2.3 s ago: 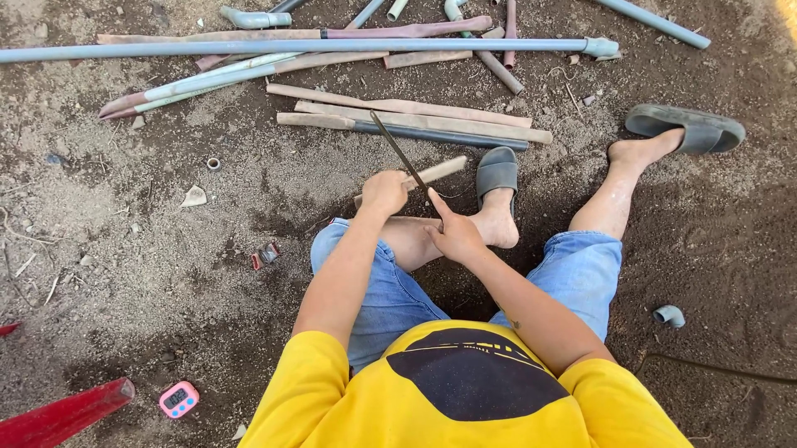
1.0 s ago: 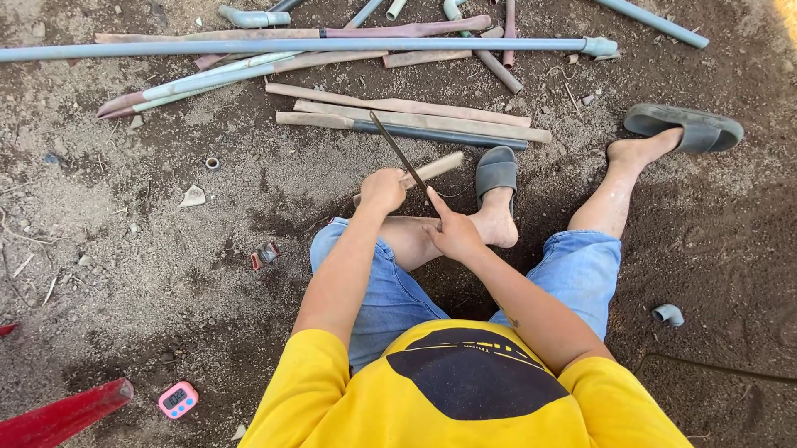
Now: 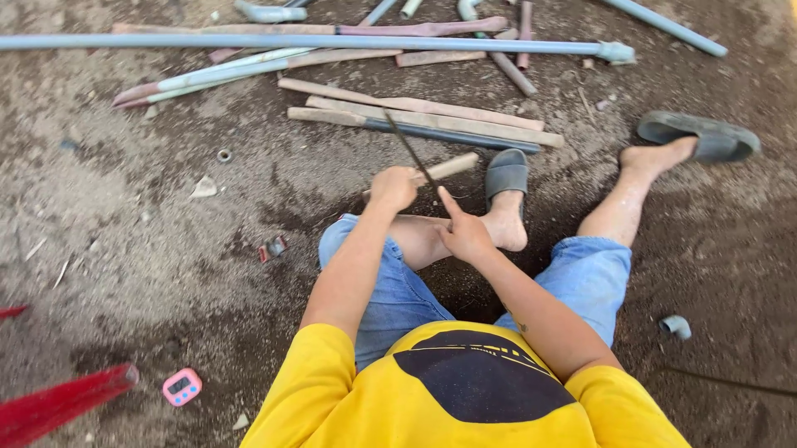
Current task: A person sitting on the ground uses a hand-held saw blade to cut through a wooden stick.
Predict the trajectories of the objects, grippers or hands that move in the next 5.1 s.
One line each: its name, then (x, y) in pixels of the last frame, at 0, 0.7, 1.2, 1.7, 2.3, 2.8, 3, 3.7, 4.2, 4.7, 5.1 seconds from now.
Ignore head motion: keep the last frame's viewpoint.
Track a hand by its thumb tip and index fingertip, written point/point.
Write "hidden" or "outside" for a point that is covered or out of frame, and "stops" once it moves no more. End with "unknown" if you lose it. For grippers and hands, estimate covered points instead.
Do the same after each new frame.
short pale wooden stick: (423, 177) (428, 175) (413, 172) (414, 169) (413, 168) (417, 167) (414, 165) (410, 163) (425, 164) (446, 166) (441, 164)
thin dark saw blade: (413, 156) (415, 166) (437, 172) (421, 174) (421, 173) (421, 169) (420, 168) (420, 170) (426, 173) stops
left hand: (410, 185)/(412, 183) (420, 182)/(416, 182) (407, 178)/(403, 182) (405, 176)/(406, 175) (403, 173)/(407, 175) (407, 175)/(411, 178) (404, 170)/(410, 172) (400, 172)/(405, 172) (414, 177)/(419, 175) (437, 170)/(439, 171) (432, 169)/(435, 170)
right hand: (437, 231)/(441, 189) (437, 237)/(444, 196) (455, 232)/(458, 194) (450, 236)/(449, 199) (451, 238)/(448, 198) (449, 238)/(449, 198) (447, 237)/(448, 196) (454, 234)/(450, 198) (457, 248)/(457, 208) (459, 230)/(453, 193) (455, 226)/(448, 187)

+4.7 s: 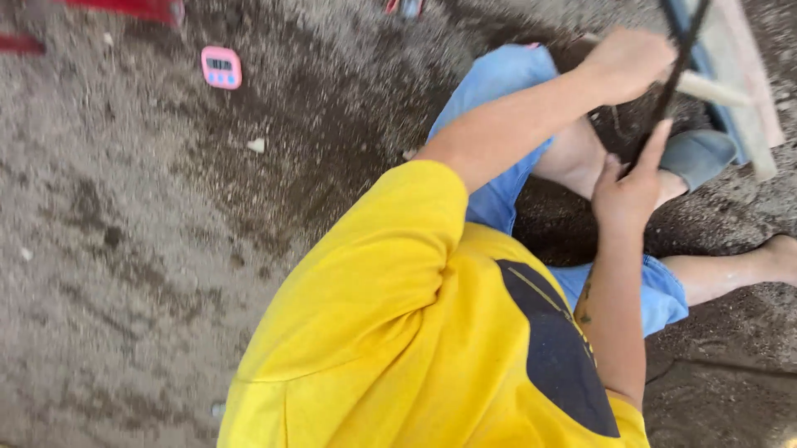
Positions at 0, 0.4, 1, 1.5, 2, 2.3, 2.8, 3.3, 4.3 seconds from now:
short pale wooden stick: (669, 75) (665, 67) (629, 45) (638, 70) (645, 62) (656, 78) (649, 62) (652, 51) (651, 71)
thin dark saw blade: (681, 62) (671, 67) (639, 78) (689, 22) (683, 31) (699, 32) (681, 41) (673, 44) (692, 27)
left hand: (653, 70)/(654, 73) (648, 63)/(650, 67) (609, 55)/(610, 50) (624, 65)/(620, 67) (625, 57)/(624, 62) (634, 74)/(632, 78) (635, 56)/(623, 65) (632, 51)/(624, 61) (632, 68)/(626, 68)
right hand: (616, 163)/(671, 123) (615, 155)/(670, 110) (581, 163)/(637, 122) (595, 144)/(655, 104) (593, 153)/(651, 112) (603, 146)/(666, 106) (587, 154)/(648, 115) (586, 157)/(645, 118) (597, 147)/(659, 108)

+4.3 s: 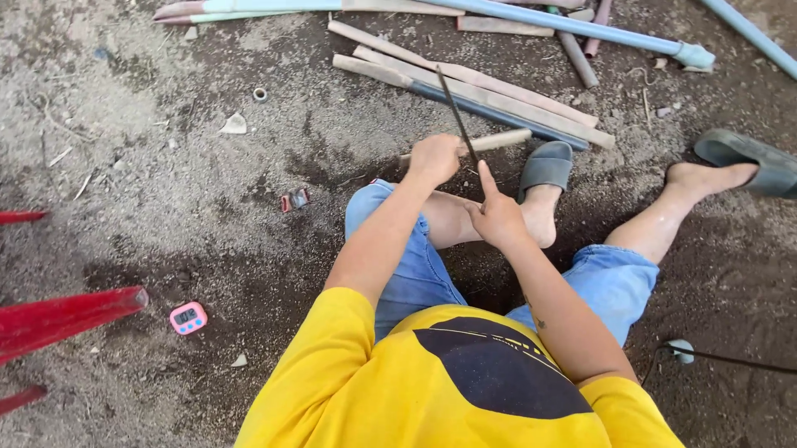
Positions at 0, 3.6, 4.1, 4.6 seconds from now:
thin dark saw blade: (458, 119) hidden hidden (404, 84)
right hand: (471, 207)/(485, 163) (477, 134)/(458, 121) (474, 125)/(472, 118) (450, 147)/(425, 91)

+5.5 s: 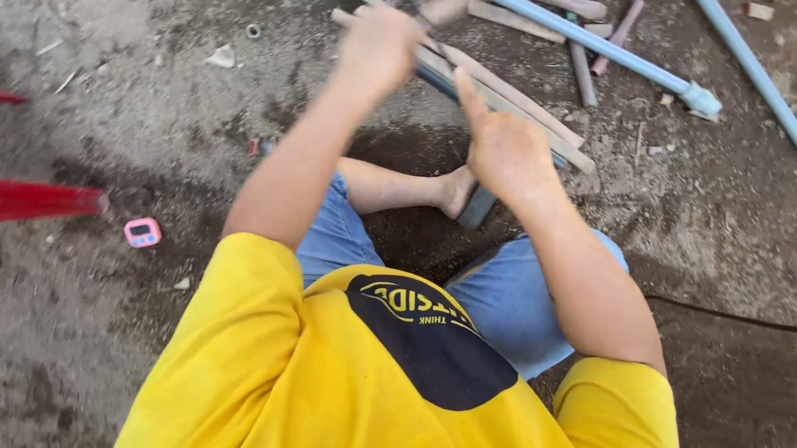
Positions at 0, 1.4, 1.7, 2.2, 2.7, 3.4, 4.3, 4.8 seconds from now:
short pale wooden stick: (431, 15) (429, 10) (404, 18) (438, 27) (472, 36) (460, 19) (396, 4) (423, 10)
thin dark saw blade: (432, 35) (438, 48) (428, 50) (432, 46) (459, 41) (475, 43) (429, 40) (439, 44)
left hand: (407, 52)/(406, 43) (413, 44)/(420, 41) (397, 28)/(388, 23) (399, 36)/(397, 32) (451, 51)/(433, 48) (455, 53)/(448, 7) (399, 16)/(393, 5) (402, 32)/(418, 11)
right hand: (486, 135)/(474, 70) (488, 149)/(474, 84) (490, 145)/(471, 84) (483, 141)/(467, 74) (491, 131)/(483, 62) (499, 101)/(501, 51) (495, 139)/(469, 82) (493, 141)/(471, 78)

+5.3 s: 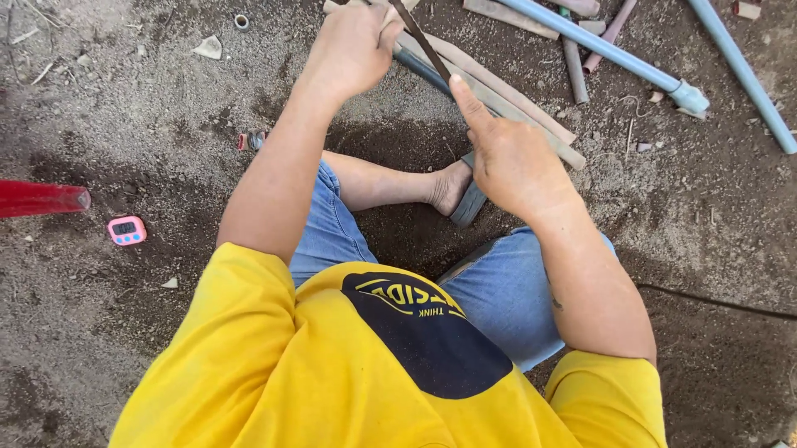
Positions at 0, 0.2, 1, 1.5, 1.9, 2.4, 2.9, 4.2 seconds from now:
short pale wooden stick: (401, 9) (395, 13) (428, 39) (407, 11) (398, 12) (437, 37) (416, 9) (464, 43)
thin dark saw blade: (422, 40) (424, 40) (411, 41) (411, 42) (411, 42) (430, 35) (423, 31) (436, 22)
left hand: (391, 24)/(387, 25) (386, 31)/(382, 33) (396, 56)/(392, 56) (380, 40)/(371, 32) (375, 37)/(372, 18) (403, 51)/(406, 40) (389, 44)/(386, 40) (417, 67)/(418, 59)

